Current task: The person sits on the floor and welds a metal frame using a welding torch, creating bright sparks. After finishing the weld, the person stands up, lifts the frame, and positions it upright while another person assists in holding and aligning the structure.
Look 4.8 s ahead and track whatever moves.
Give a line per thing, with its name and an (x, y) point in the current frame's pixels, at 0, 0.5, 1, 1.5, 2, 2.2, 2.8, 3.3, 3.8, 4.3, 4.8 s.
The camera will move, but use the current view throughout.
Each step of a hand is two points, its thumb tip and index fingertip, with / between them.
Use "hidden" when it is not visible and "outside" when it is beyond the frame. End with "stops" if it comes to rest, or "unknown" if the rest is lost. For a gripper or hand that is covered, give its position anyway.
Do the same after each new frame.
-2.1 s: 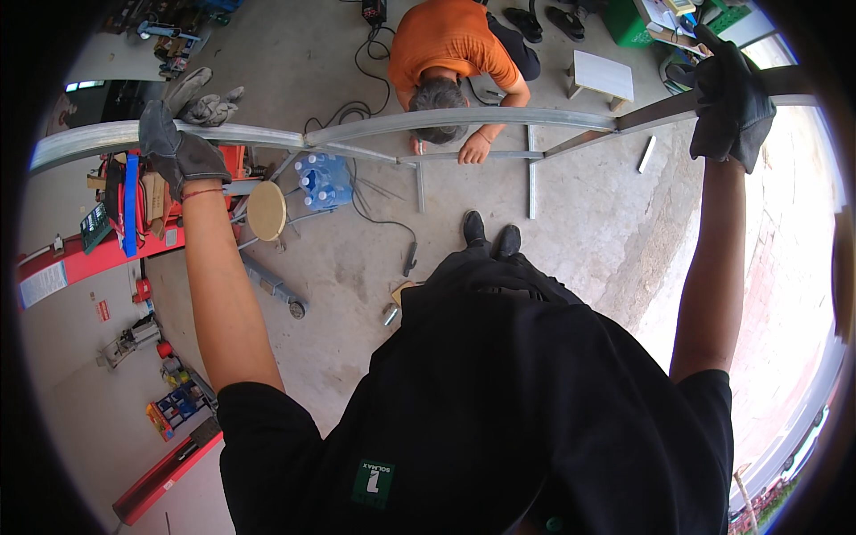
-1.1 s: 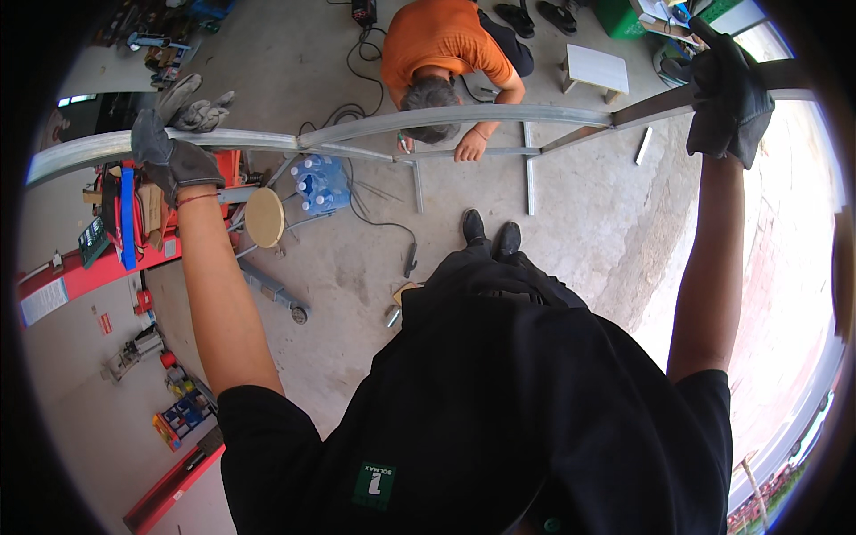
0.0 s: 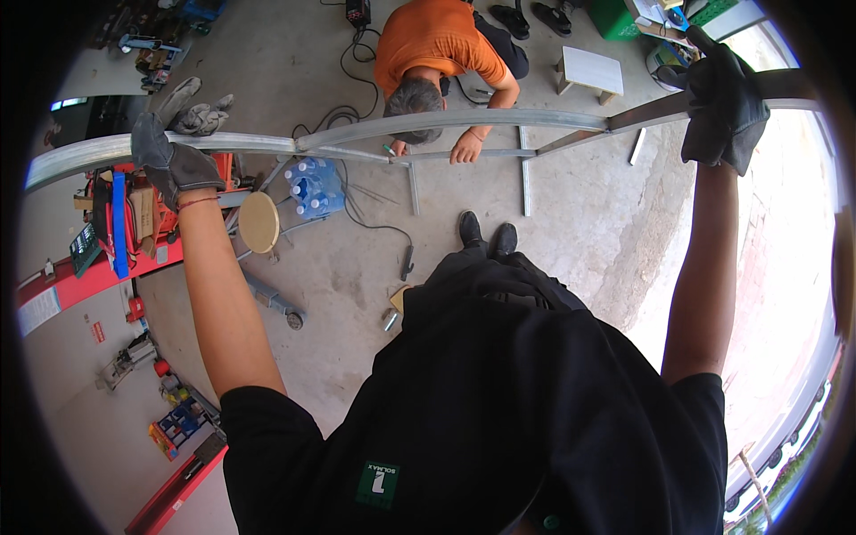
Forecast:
welded steel tube frame: (452, 118) (435, 116) (418, 114) (406, 110) (408, 112) (398, 113) (395, 115) (394, 110) (401, 101) (423, 96) (378, 94)
left hand: (159, 115)/(185, 100) (162, 113)/(195, 85) (164, 116)/(192, 86) (170, 116)/(182, 97) (173, 112)/(187, 98) (165, 112)/(178, 96) (185, 96)/(192, 89) (177, 102)/(193, 91) (164, 112)/(188, 90) (163, 113)/(192, 91) (172, 106)/(198, 86)
right hand: (703, 67)/(691, 28) (693, 62)/(677, 21) (688, 59)/(671, 16) (670, 50)/(660, 12) (676, 46)/(664, 9) (677, 48)/(661, 7) (681, 39)/(667, 9) (687, 32)/(669, 7) (673, 36)/(666, 19) (668, 30)/(654, 0) (671, 27)/(667, 23)

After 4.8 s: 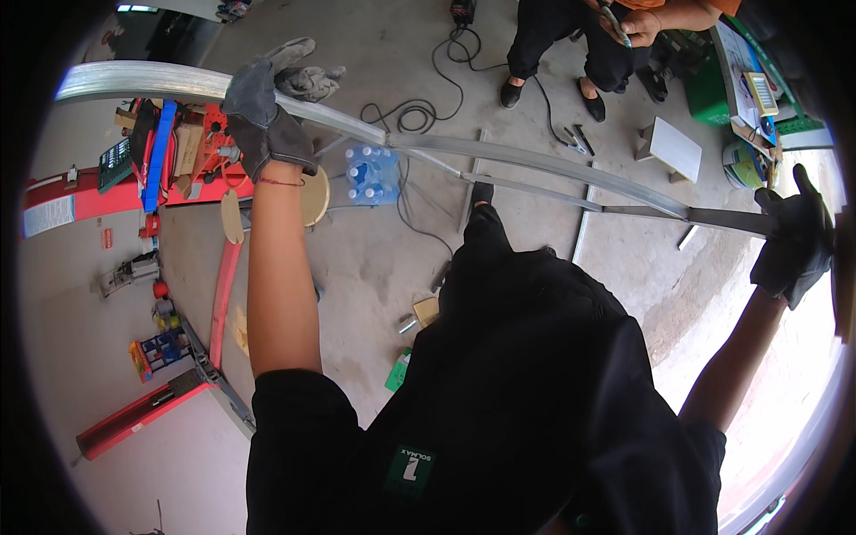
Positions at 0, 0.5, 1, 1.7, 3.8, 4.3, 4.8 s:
welded steel tube frame: (535, 158) (528, 138) (516, 147) (510, 152) (519, 164) stops
left hand: (261, 57)/(298, 42) (266, 53)/(292, 44) (294, 55)/(302, 42) (273, 63)/(284, 58) (268, 78)/(276, 68) (254, 75)/(282, 70) (260, 75)/(271, 70)
right hand: (791, 190)/(787, 181) (792, 200)/(790, 196) (782, 205)/(783, 205) (790, 203)/(788, 208) (793, 216)/(790, 210) (803, 212)/(800, 185) (786, 220)/(798, 203)

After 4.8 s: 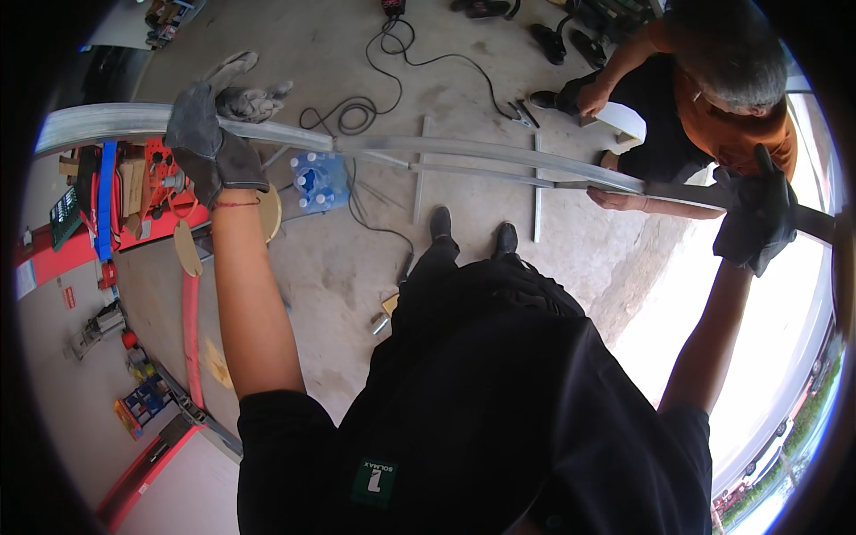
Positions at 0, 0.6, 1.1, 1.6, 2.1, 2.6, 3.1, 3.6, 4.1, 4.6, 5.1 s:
welded steel tube frame: (490, 150) (451, 160) (436, 158) (440, 165) (435, 170) (447, 169) (455, 170) (457, 169) (455, 169) (458, 168) (463, 166)
left hand: (205, 91)/(215, 85) (206, 93)/(223, 76) (233, 67)/(237, 48) (224, 77)/(229, 55) (219, 80)/(225, 55) (231, 80)/(234, 58) (237, 79)/(239, 58) (231, 81)/(243, 59) (241, 74)/(239, 54) (245, 68)/(241, 52) (246, 62)/(250, 43)
right hand: (746, 171)/(757, 155) (751, 168)/(749, 169) (761, 174)/(761, 164) (778, 194)/(762, 176) (780, 188)/(763, 178) (768, 187)/(761, 182) (771, 185)/(762, 172) (771, 185)/(763, 187) (775, 188)/(764, 167) (773, 189)/(762, 187) (775, 191)/(763, 167)

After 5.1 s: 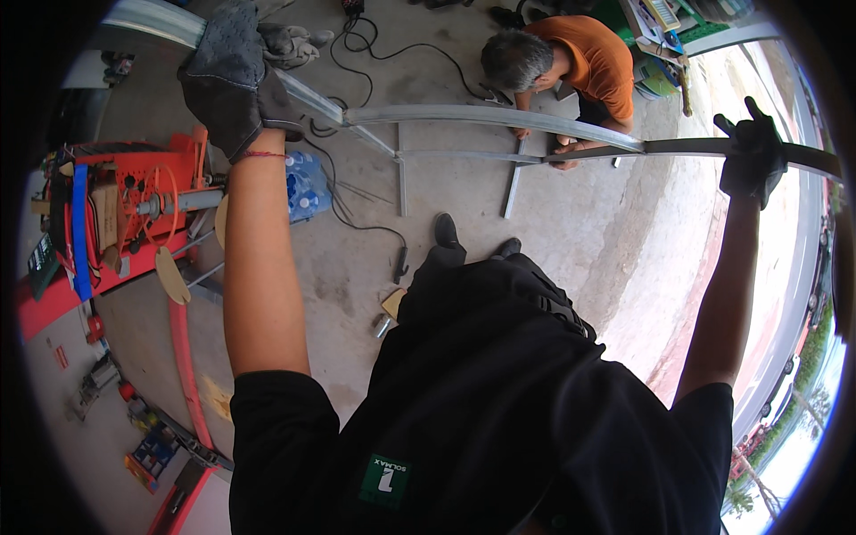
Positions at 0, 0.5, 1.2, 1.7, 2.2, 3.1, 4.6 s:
welded steel tube frame: (495, 116) (496, 113) (505, 113) (532, 114) (534, 114) (540, 110) (531, 114)
left hand: (247, 29)/(251, 11) (255, 21)/(263, 3) (264, 22)/outside (255, 19)/outside (256, 27)/(270, 2) (250, 24)/(272, 0) (255, 20)/outside

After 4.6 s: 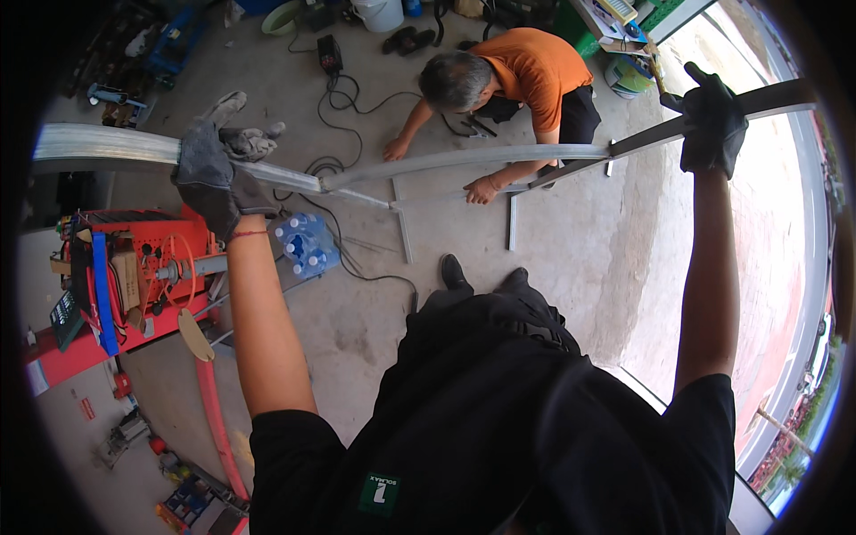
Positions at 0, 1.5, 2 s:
welded steel tube frame: (465, 156) (507, 160) (511, 165)
left hand: (224, 120)/(237, 90) (195, 116)/(222, 100) (201, 121)/(224, 104)

